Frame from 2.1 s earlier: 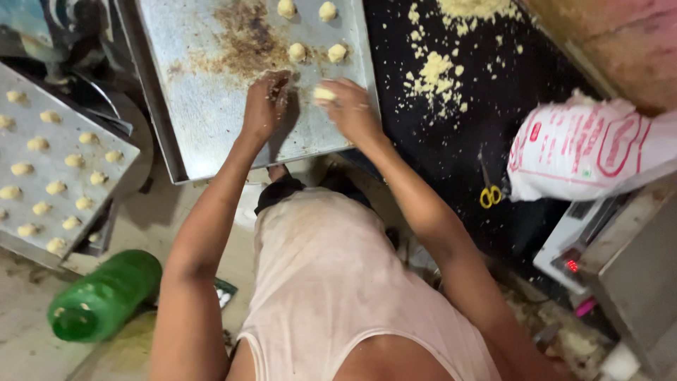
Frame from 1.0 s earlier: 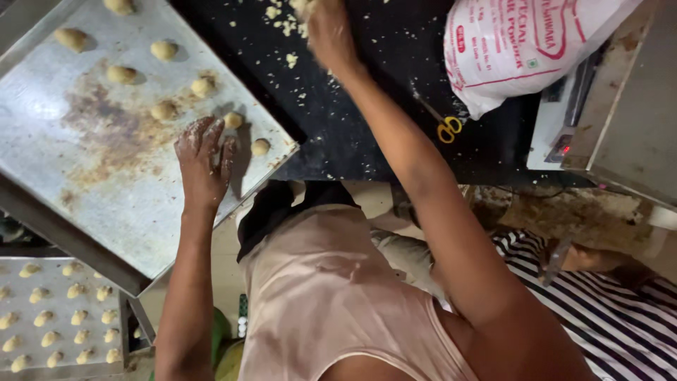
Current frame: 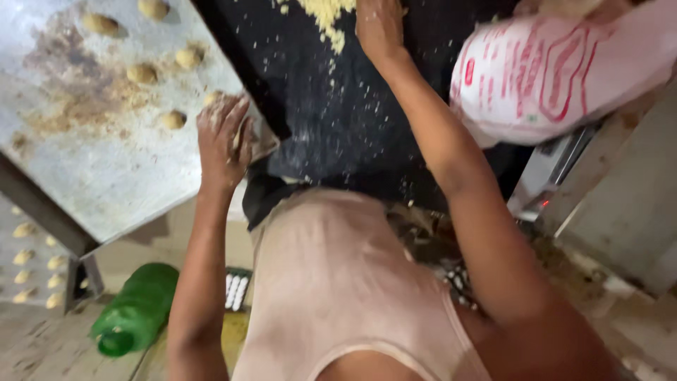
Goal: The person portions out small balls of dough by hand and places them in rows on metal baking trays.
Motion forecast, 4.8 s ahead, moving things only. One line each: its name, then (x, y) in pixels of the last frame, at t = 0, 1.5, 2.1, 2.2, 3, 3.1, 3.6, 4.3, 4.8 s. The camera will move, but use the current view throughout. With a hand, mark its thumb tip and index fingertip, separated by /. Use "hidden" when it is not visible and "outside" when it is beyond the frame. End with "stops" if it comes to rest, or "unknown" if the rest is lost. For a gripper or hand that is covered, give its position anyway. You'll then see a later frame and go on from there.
left hand: (249, 123)/(245, 102) (263, 138)/(265, 119) (283, 85)/(289, 73) (284, 81)/(288, 76) (277, 95)/(276, 67) (276, 97)/(276, 68) (297, 98)/(297, 73) (321, 96)/(316, 71) (333, 106)/(338, 83)
right hand: (362, 10)/outside (327, 82)/(303, 63) (305, 90)/(298, 84) (297, 109)/(295, 74) (312, 100)/(297, 83) (318, 101)/(308, 79) (329, 105)/(323, 92) (357, 99)/(361, 84) (359, 109)/(362, 97)

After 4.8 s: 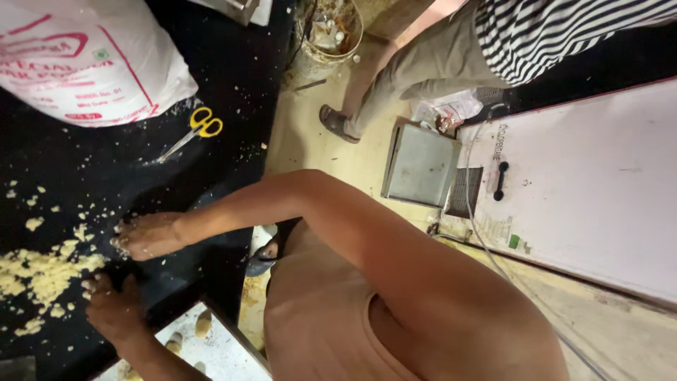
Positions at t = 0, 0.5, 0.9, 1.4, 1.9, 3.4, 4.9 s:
small yellow dough ball: hidden hidden hidden (103, 346) (115, 331) (116, 337) outside
left hand: (133, 280)/(105, 278) (127, 294)/(112, 290) (120, 339)/(87, 340) (124, 338)/(96, 339) (120, 338)/(97, 336) (123, 331)/(100, 330) outside
right hand: (137, 250)/(123, 244) (145, 275)/(147, 271) (111, 322)/(86, 335) (115, 331)/(99, 335) (139, 316)/(106, 315) (138, 323)/(110, 326) outside

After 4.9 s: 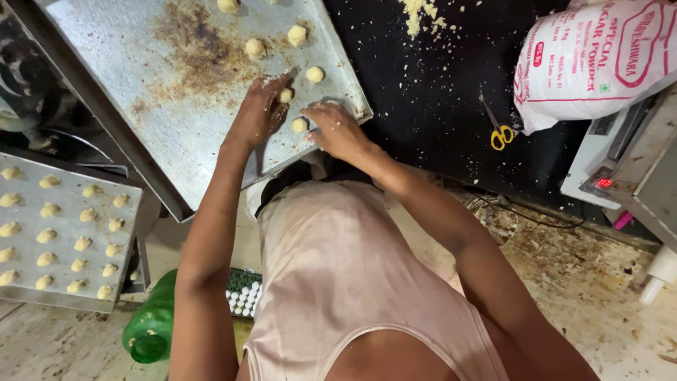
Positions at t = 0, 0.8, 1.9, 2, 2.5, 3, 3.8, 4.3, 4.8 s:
small yellow dough ball: (299, 125) (282, 125) stops
left hand: (283, 107)/(289, 74) (242, 35)/(229, 5) outside outside (320, 30)/(321, 6) (360, 57)/(360, 30) (352, 56)/(354, 29) (351, 50)/(352, 34) (353, 58)/(352, 31)
right hand: (307, 138)/(300, 113) (285, 13)/outside unknown

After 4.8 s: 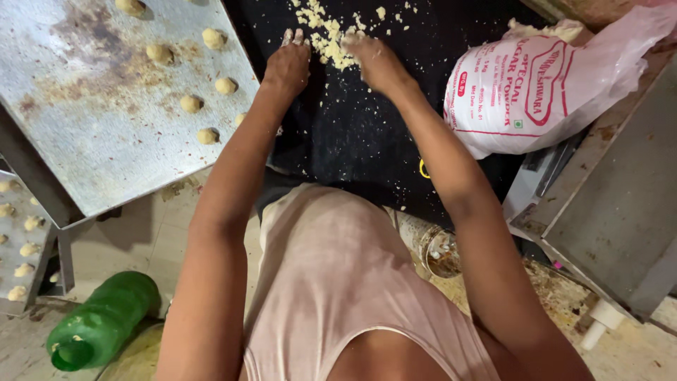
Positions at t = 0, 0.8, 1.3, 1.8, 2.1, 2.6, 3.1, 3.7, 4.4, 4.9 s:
small yellow dough ball: hidden (365, 78) (363, 86) (365, 73) (361, 79) (366, 79) (363, 69) (358, 71) (358, 74) (353, 87)
right hand: (373, 54)/(347, 37) (376, 67)/(355, 43) (374, 81)/(363, 57) (370, 80)/(365, 56) (363, 83)/(362, 70) (374, 82)/(365, 57) (366, 77)/(361, 53) (356, 78)/(358, 59) (362, 75)/(352, 60) (347, 96)/(353, 77)

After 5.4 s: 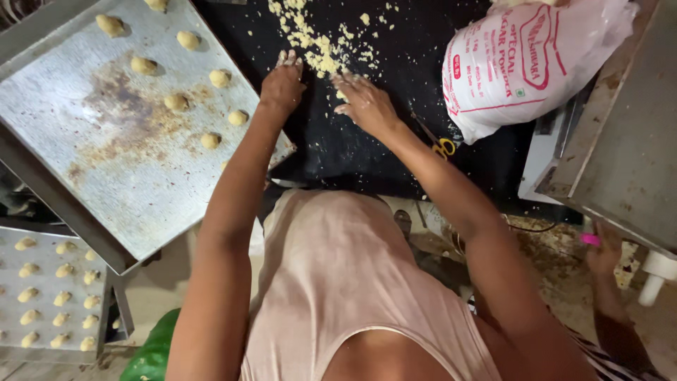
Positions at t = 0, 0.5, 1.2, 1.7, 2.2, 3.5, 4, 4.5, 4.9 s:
small yellow dough ball: (342, 93) (346, 87) (331, 96) (330, 90) (331, 90) (321, 85) (327, 89) stops
left hand: (303, 86)/(299, 63) (302, 85)/(300, 61) (295, 86)/(292, 62) (294, 81)/(290, 57) (292, 83)/(288, 59) (297, 88)/(293, 67) (296, 86)/(294, 61) (297, 84)/(293, 62) (302, 92)/(296, 76)
right hand: (340, 103)/(340, 77) (352, 98)/(345, 76) (336, 101)/(327, 82) (330, 106)/(325, 81) (333, 107)/(320, 83) (334, 92)/(320, 87) (326, 104)/(324, 87) (329, 106)/(326, 81) (329, 106)/(324, 80)

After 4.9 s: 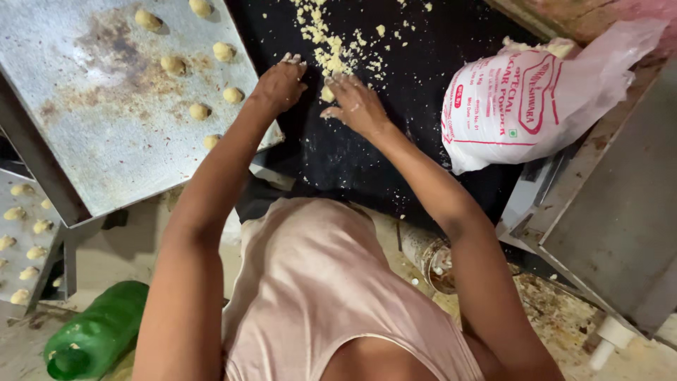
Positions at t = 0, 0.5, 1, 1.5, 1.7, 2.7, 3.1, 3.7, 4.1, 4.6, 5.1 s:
small yellow dough ball: (328, 93) (330, 92) (336, 94) (320, 81) (188, 24) outside outside stops
left hand: (302, 88)/(301, 71) (267, 61)/(268, 36) (193, 60)/(198, 35) (108, 33)/(95, 8) (48, 9)/outside outside (139, 6)/outside (204, 33)/(197, 0) (288, 57)/(291, 19) (272, 72)/(273, 32) (283, 76)/(285, 38)
right hand: (326, 107)/(326, 81) (328, 97)/(324, 78) (331, 104)/(330, 82) (309, 84)/(309, 74) (188, 32)/(173, 11) (332, 70)/(358, 56) unknown

